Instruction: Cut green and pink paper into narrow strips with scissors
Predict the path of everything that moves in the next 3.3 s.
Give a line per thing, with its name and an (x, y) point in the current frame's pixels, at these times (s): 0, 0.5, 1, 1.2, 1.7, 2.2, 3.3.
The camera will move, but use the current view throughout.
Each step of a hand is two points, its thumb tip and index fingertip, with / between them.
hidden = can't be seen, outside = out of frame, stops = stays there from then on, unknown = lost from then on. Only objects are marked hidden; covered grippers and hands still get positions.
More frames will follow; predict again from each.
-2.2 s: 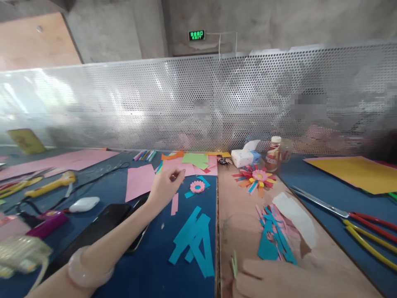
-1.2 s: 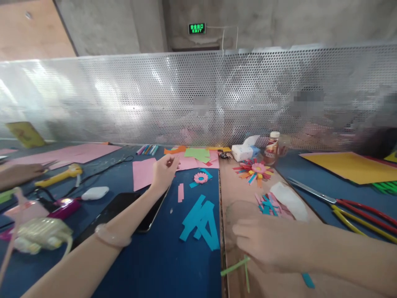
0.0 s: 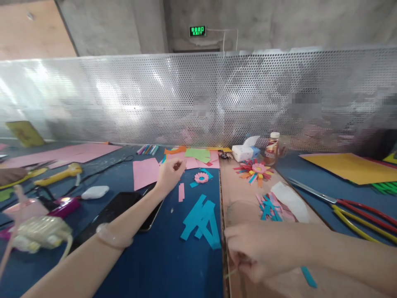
bunch of narrow green paper strips: (232, 272) (223, 179) (221, 178) (223, 178) (224, 188) (225, 191) (185, 169)
left hand: (187, 162)/(185, 169) (232, 192)/(241, 197) (231, 191)/(238, 202) (232, 192)/(239, 199) (234, 198)/(241, 204) (232, 193)/(240, 201) (192, 170)/(190, 178)
right hand: (249, 265)/(244, 266) (223, 177)/(224, 179) (221, 182)/(215, 185) (219, 184)/(216, 191) (221, 183)/(213, 185) (220, 187)/(208, 189) (251, 184)/(257, 200)

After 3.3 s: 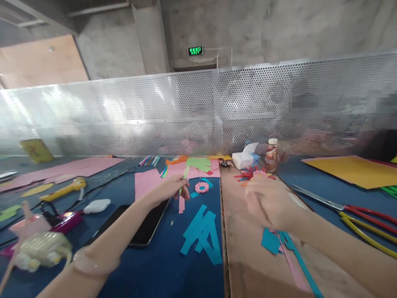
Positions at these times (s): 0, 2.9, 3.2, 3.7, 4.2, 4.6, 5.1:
bunch of narrow green paper strips: (184, 180) (161, 226) stops
notched pink paper sheet: (147, 183) (147, 183) (147, 183) (147, 183) (144, 179) (143, 178) (136, 181)
stack of colored paper, pink on top: (192, 172) (186, 171) (185, 171) (181, 169) (184, 167) stops
left hand: (191, 180)/(190, 188) (189, 185)/(183, 192) (192, 182)/(189, 193) (197, 191)/(196, 200) (171, 181)/(173, 183) (168, 184)/(170, 180) (169, 184)/(166, 178)
right hand: (247, 192)/(255, 209) (205, 155)/(208, 156) (197, 166)/(197, 161) (190, 180)/(186, 176) (186, 169)/(188, 170) (187, 178)/(188, 174) (188, 170)/(192, 169)

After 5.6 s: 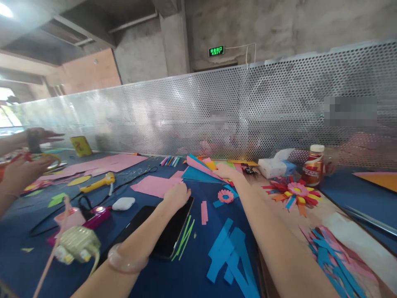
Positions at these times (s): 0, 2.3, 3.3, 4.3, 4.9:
notched pink paper sheet: (155, 185) (178, 180) stops
stack of colored paper, pink on top: (206, 169) (226, 174) (219, 176) (217, 172) (217, 172)
left hand: (190, 188)/(185, 190) (201, 196)/(202, 191) (201, 196)/(204, 191) stops
right hand: (211, 171)/(216, 174) (224, 167)/(224, 167) (230, 171)/(232, 169) (232, 173)/(234, 170) (231, 174)/(238, 175)

